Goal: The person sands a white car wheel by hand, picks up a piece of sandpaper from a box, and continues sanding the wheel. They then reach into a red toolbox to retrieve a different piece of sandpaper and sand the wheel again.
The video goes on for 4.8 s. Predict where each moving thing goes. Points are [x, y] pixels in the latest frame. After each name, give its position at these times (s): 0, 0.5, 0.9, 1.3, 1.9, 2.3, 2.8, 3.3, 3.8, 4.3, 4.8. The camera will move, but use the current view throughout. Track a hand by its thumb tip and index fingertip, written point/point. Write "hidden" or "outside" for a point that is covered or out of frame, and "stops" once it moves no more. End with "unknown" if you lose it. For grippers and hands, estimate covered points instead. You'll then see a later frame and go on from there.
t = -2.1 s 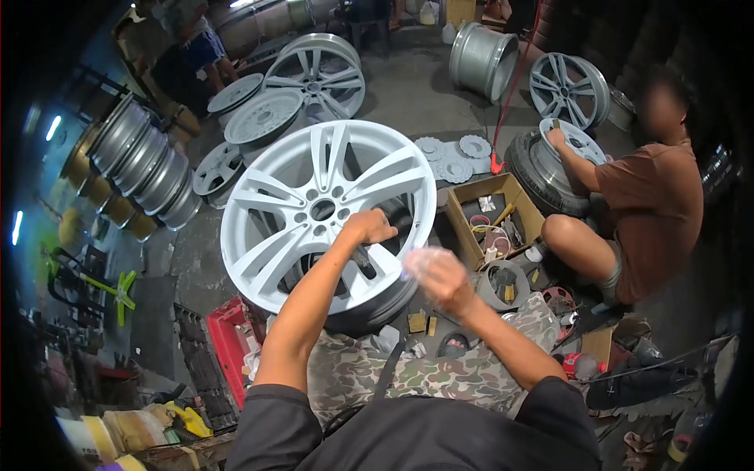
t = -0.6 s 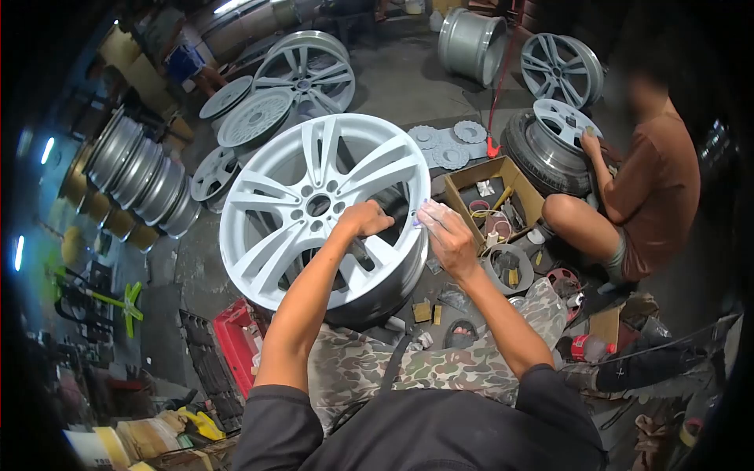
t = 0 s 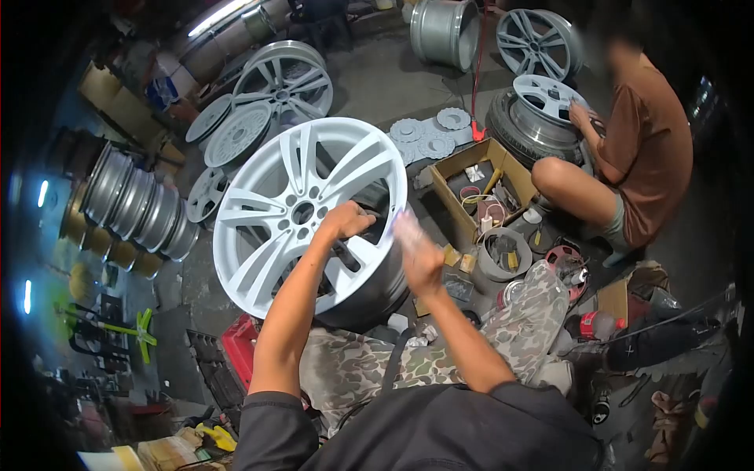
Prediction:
white double-spoke car wheel: [310, 220] [317, 220] [319, 215] [318, 215] [312, 218] [296, 224] [292, 223] [290, 234] [283, 228] [296, 230] [301, 228]
purple sandpaper piece: [399, 221] [421, 159] [451, 212] [450, 218] [442, 220] [461, 228] [442, 222] [455, 231] [389, 149] [370, 159] [372, 159]
left hand: [373, 221]/[361, 229] [379, 204]/[368, 227] [397, 240]/[367, 227] [403, 164]/[399, 148] [419, 254]/[394, 217] [493, 254]/[491, 241] [399, 248]/[386, 234] [389, 258]/[387, 254] [388, 252]/[373, 257] [222, 255]/[221, 263] [239, 284]/[259, 299]
right hand: [408, 239]/[397, 226] [428, 169]/[419, 158] [456, 211]/[453, 204] [452, 214]/[449, 208] [441, 216]/[438, 214] [457, 237]/[452, 227] [436, 224]/[437, 220] [453, 225]/[449, 225] [378, 150]/[390, 148] [365, 166]/[370, 154] [367, 166]/[369, 151]

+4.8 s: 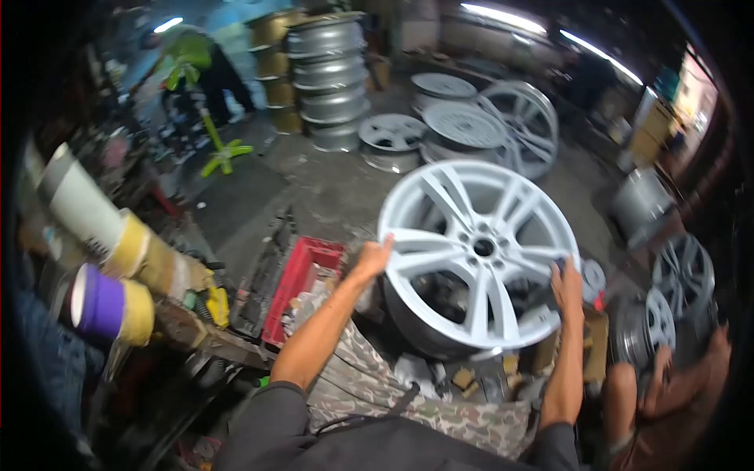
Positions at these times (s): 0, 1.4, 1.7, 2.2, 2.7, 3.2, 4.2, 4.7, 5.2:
purple sandpaper piece: [561, 265] [540, 371] [529, 360] [521, 360] [561, 343] [563, 329] [557, 336] [546, 346] [535, 350]
left hand: [392, 234]/[386, 258] [560, 267]/[546, 269] [560, 260]/[539, 269] stops
right hand: [555, 266]/[563, 257] [538, 365]/[537, 374] [527, 355]/[528, 362] [516, 354]/[519, 356] [563, 341]/[556, 340] [572, 331]/[558, 325] [555, 334]/[554, 334] [546, 340]/[548, 344] [530, 345]/[531, 355]

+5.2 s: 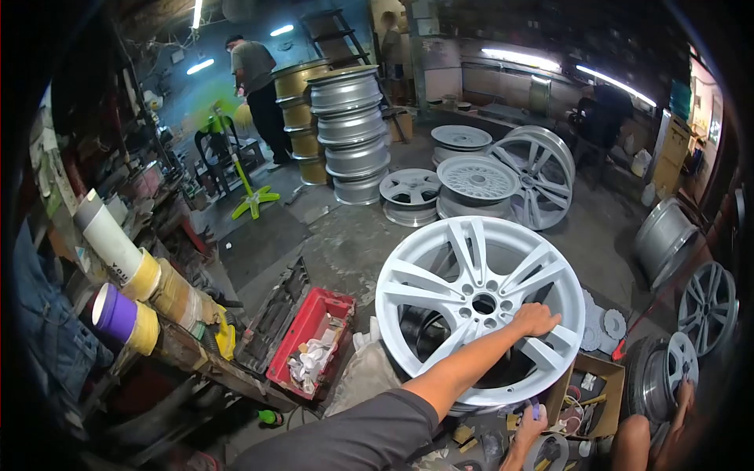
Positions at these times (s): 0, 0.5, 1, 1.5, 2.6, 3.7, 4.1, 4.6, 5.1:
white double-spoke car wheel: [479, 310] [490, 314] [494, 317] [493, 315] [486, 315] stops
purple sandpaper piece: [534, 410] [544, 398] [539, 408] [533, 405] [546, 402] [548, 386] [562, 373] [568, 366] [541, 397]
right hand: [529, 404]/[529, 414] [545, 401]/[544, 399] [540, 400]/[538, 404] [530, 398]/[527, 397] [546, 398]/[547, 394] [560, 379]/[556, 369] [570, 369]/[564, 362] [575, 364]/[567, 361] [550, 390]/[546, 384]

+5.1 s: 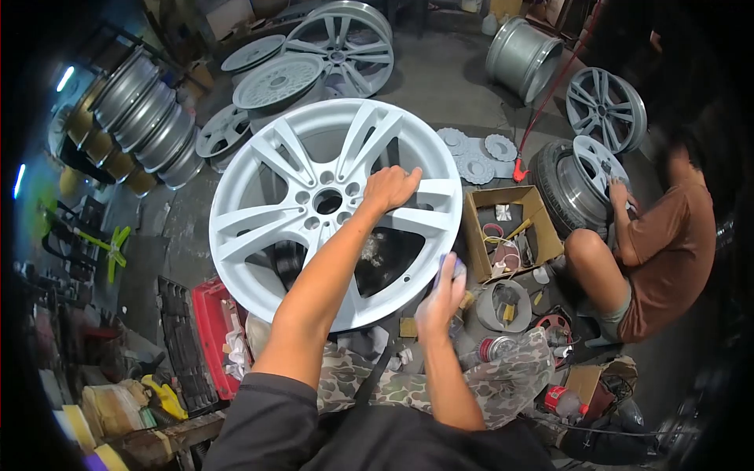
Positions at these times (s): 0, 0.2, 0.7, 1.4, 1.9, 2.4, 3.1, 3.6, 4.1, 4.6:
purple sandpaper piece: [449, 268] [463, 229] [448, 279] [452, 275] [479, 247] [459, 248] [463, 251] [465, 226] [461, 250] [491, 212]
right hand: [454, 257]/[445, 252] [467, 221]/[456, 227] [441, 266]/[440, 272] [443, 265]/[441, 266] [489, 248]/[475, 245] [454, 260]/[454, 237] [452, 256]/[451, 239] [458, 232]/[456, 216] [452, 259]/[452, 243] [490, 214]/[490, 214]

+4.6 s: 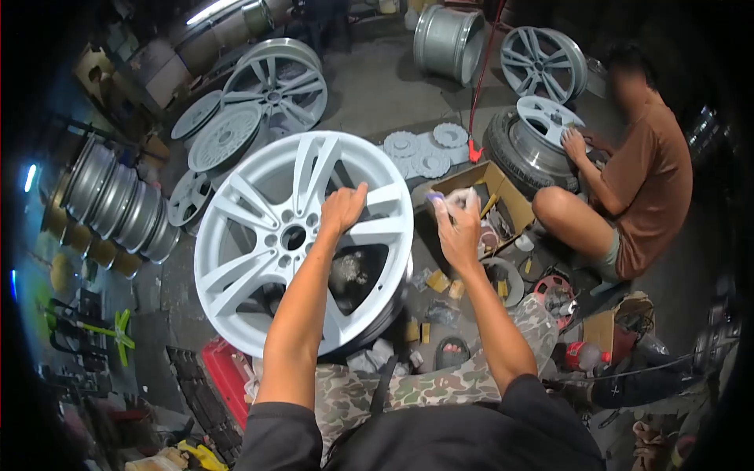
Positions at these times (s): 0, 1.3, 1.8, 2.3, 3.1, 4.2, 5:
purple sandpaper piece: [438, 201] [412, 246] [412, 253] [411, 256] [410, 256] [413, 252] [412, 218]
right hand: [438, 204]/[439, 204] [422, 266]/[409, 247] [420, 259]/[409, 240] [419, 263]/[408, 245] [415, 263]/[407, 249] [420, 258]/[409, 240] [416, 228]/[411, 215]

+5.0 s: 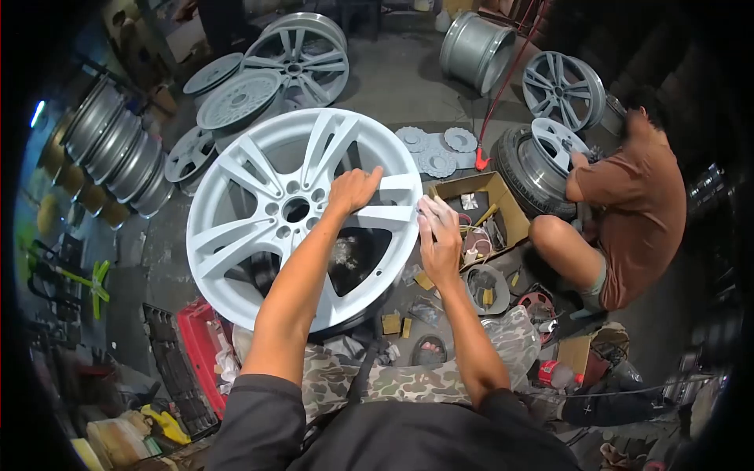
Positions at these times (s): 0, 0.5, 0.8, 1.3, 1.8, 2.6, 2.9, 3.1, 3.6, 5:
purple sandpaper piece: [423, 210] [419, 231] [421, 232] [422, 237] [419, 237] [426, 231] [478, 211] [473, 252] [470, 261] [438, 228]
left hand: [380, 173]/[367, 189] [381, 170]/[368, 189] [381, 170]/[369, 190] [380, 169]/[369, 186] [381, 168]/[367, 185] [381, 171]/[370, 189] [380, 170]/[366, 190] [384, 169]/[368, 185] [405, 231]/[379, 169] [375, 168]/[364, 191]
right hand: [425, 220]/[422, 207] [421, 241]/[417, 226] [420, 242]/[417, 227] [421, 241]/[419, 229] [418, 250]/[416, 235] [424, 241]/[422, 227] [472, 211]/[469, 207] [470, 251]/[475, 254] [464, 264]/[475, 263] [433, 213]/[431, 220]

